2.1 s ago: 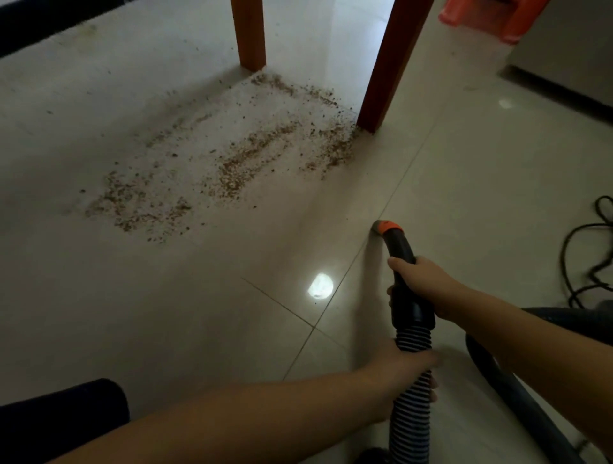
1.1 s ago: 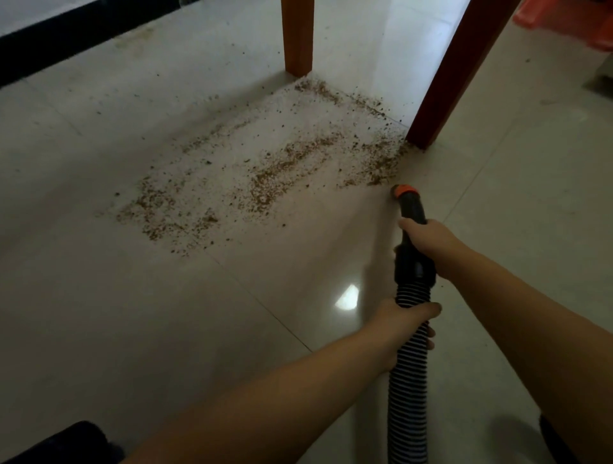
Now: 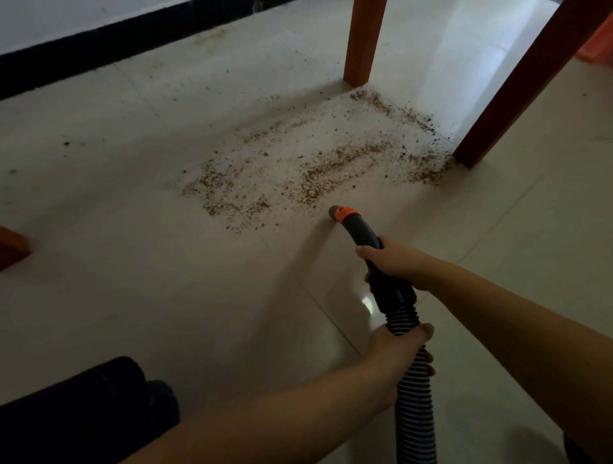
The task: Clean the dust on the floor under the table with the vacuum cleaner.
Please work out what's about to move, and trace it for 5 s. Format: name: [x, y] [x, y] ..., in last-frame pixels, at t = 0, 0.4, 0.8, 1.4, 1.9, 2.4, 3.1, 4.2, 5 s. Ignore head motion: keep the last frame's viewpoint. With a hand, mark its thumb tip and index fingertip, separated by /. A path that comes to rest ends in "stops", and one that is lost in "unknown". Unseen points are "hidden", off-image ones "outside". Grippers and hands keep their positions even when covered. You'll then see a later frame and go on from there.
black vacuum hose with orange-tipped nozzle: [397, 302] [368, 312] [318, 311] [348, 304] [349, 283] [293, 293] [365, 282] [286, 279] [328, 258]
left hand: [431, 327]/[423, 333] [403, 333]/[397, 338] [348, 324]/[346, 333] [377, 325]/[372, 333] [379, 305]/[373, 312] [322, 306]/[319, 315] [391, 305]/[383, 310] [314, 290]/[311, 300] [348, 275]/[342, 283]
right hand: [353, 251]/[362, 253] [317, 263]/[327, 262] [262, 269]/[276, 263] [307, 253]/[319, 253] [311, 231]/[323, 238] [245, 247]/[259, 250] [335, 229]/[344, 234] [238, 235]/[253, 239] [298, 208]/[309, 215]

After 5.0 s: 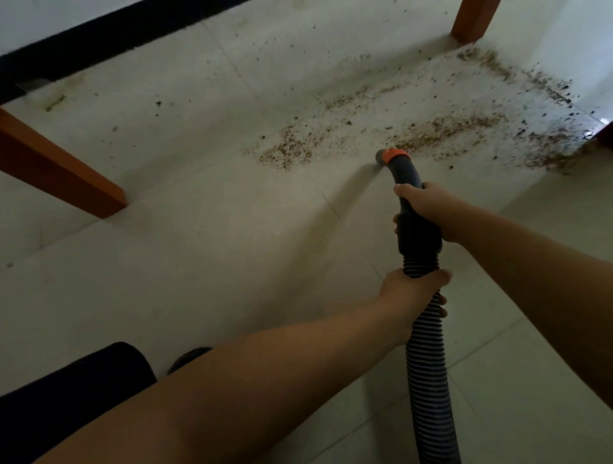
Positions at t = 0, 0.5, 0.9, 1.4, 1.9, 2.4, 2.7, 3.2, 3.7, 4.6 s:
black vacuum hose with orange-tipped nozzle: [420, 251] [352, 245] [350, 244] [365, 226] [356, 226] [368, 197] [330, 209] [334, 191] [304, 204] [430, 251]
left hand: [449, 275]/[440, 284] [381, 263]/[378, 272] [377, 259]/[374, 267] [390, 240]/[385, 248] [383, 237]/[378, 245] [394, 209]/[388, 218] [358, 219]/[356, 226] [358, 201]/[353, 210] [335, 218]/[335, 224] [459, 277]/[447, 287]
right hand: [389, 188]/[397, 196] [310, 191]/[322, 200] [311, 189]/[321, 196] [329, 172]/[337, 179] [314, 174]/[324, 182] [333, 148]/[341, 156] [282, 168]/[294, 175] [299, 144]/[312, 155] [250, 175]/[267, 178] [419, 187]/[426, 199]

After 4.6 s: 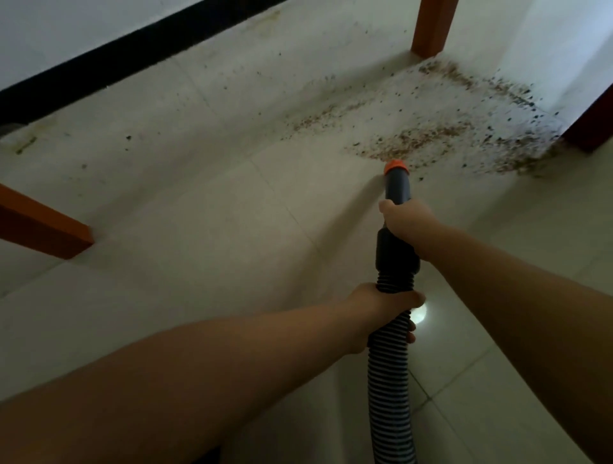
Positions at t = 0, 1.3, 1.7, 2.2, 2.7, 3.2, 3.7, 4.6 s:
black vacuum hose with orange-tipped nozzle: [397, 270] [360, 247] [377, 247] [427, 252] [395, 203] [453, 222] [489, 250] [495, 232]
left hand: [425, 297]/[414, 309] [392, 270]/[387, 285] [397, 268]/[391, 278] [449, 277]/[441, 274] [418, 218]/[413, 224] [480, 238]/[469, 241] [523, 274]/[507, 277] [524, 252]/[511, 256]
right hand: [381, 203]/[391, 214] [338, 182]/[350, 190] [362, 181]/[372, 188] [419, 186]/[428, 194] [370, 148]/[383, 159] [432, 162]/[444, 174] [472, 180]/[483, 196] [477, 170]/[488, 182]

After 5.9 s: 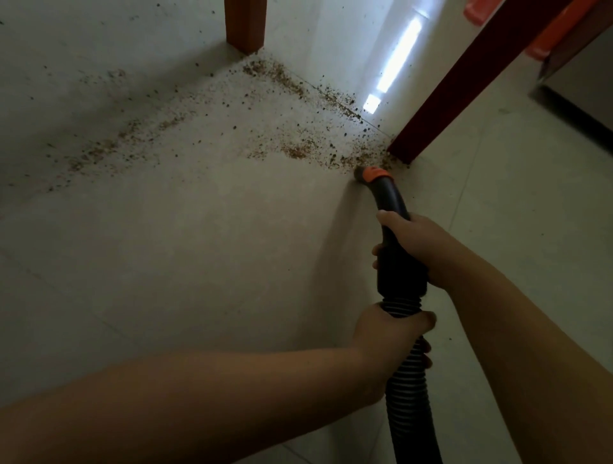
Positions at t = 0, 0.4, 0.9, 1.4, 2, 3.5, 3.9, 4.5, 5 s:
black vacuum hose with orange-tipped nozzle: [402, 292] [407, 288] [434, 266] [422, 252] [396, 248] [385, 231] [342, 255] [332, 264] [324, 230]
left hand: [435, 318]/[425, 323] [439, 314]/[428, 317] [462, 293]/[452, 292] [453, 274]/[443, 275] [425, 271]/[417, 274] [409, 258]/[400, 259] [370, 286]/[363, 289] [363, 293]/[354, 293] [356, 255]/[349, 257]
right hand: [375, 214]/[381, 224] [381, 211]/[385, 220] [422, 197]/[426, 211] [402, 184]/[406, 194] [368, 182]/[377, 192] [351, 169]/[369, 180] [299, 189]/[315, 198] [281, 198]/[296, 204] [267, 167]/[286, 177]

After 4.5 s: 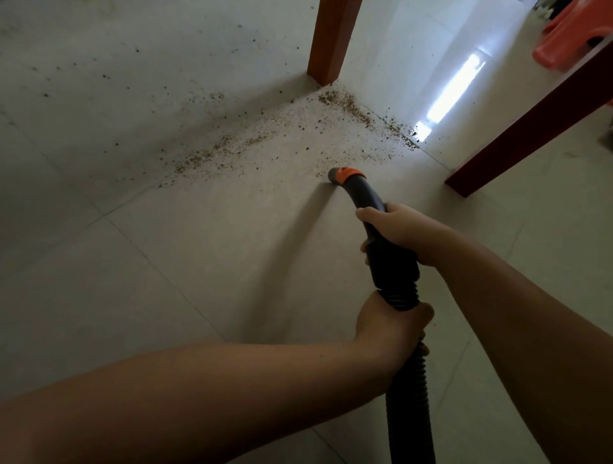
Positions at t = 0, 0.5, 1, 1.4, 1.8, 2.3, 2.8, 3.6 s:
black vacuum hose with orange-tipped nozzle: [396, 281] [392, 249] [378, 275] [343, 295] [331, 264] [312, 270] [303, 238] [287, 258]
left hand: [425, 311]/[417, 310] [421, 276]/[416, 277] [409, 303]/[399, 303] [376, 319]/[368, 322] [358, 285]/[352, 292] [344, 281]/[336, 286] [331, 253]/[327, 259] [321, 275]/[318, 279]
right hand: [354, 216]/[365, 223] [346, 188]/[358, 198] [332, 211]/[345, 221] [285, 237]/[298, 237] [287, 207]/[302, 210] [255, 213]/[266, 215] [255, 183]/[269, 188] [226, 208]/[242, 207]

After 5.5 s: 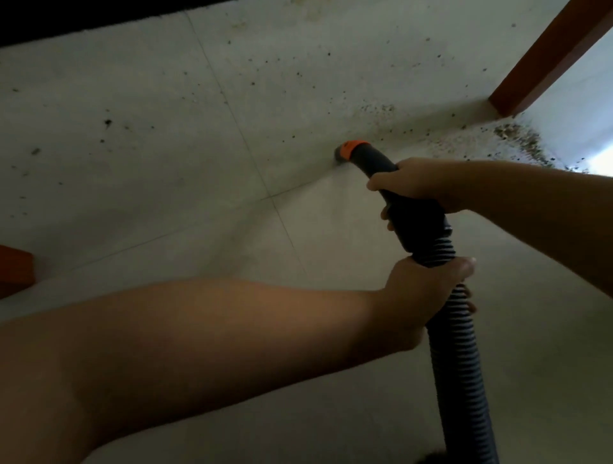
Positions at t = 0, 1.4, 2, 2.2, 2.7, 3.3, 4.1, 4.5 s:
black vacuum hose with orange-tipped nozzle: [427, 240] [438, 221] [399, 202] [390, 194] [442, 180] [409, 155] [368, 160] [324, 136]
right hand: [365, 187]/[380, 192] [397, 160]/[407, 168] [360, 147]/[368, 154] [352, 141]/[360, 148] [412, 127]/[421, 141] [372, 108]/[383, 119] [322, 120]/[331, 128] [283, 90]/[298, 100]

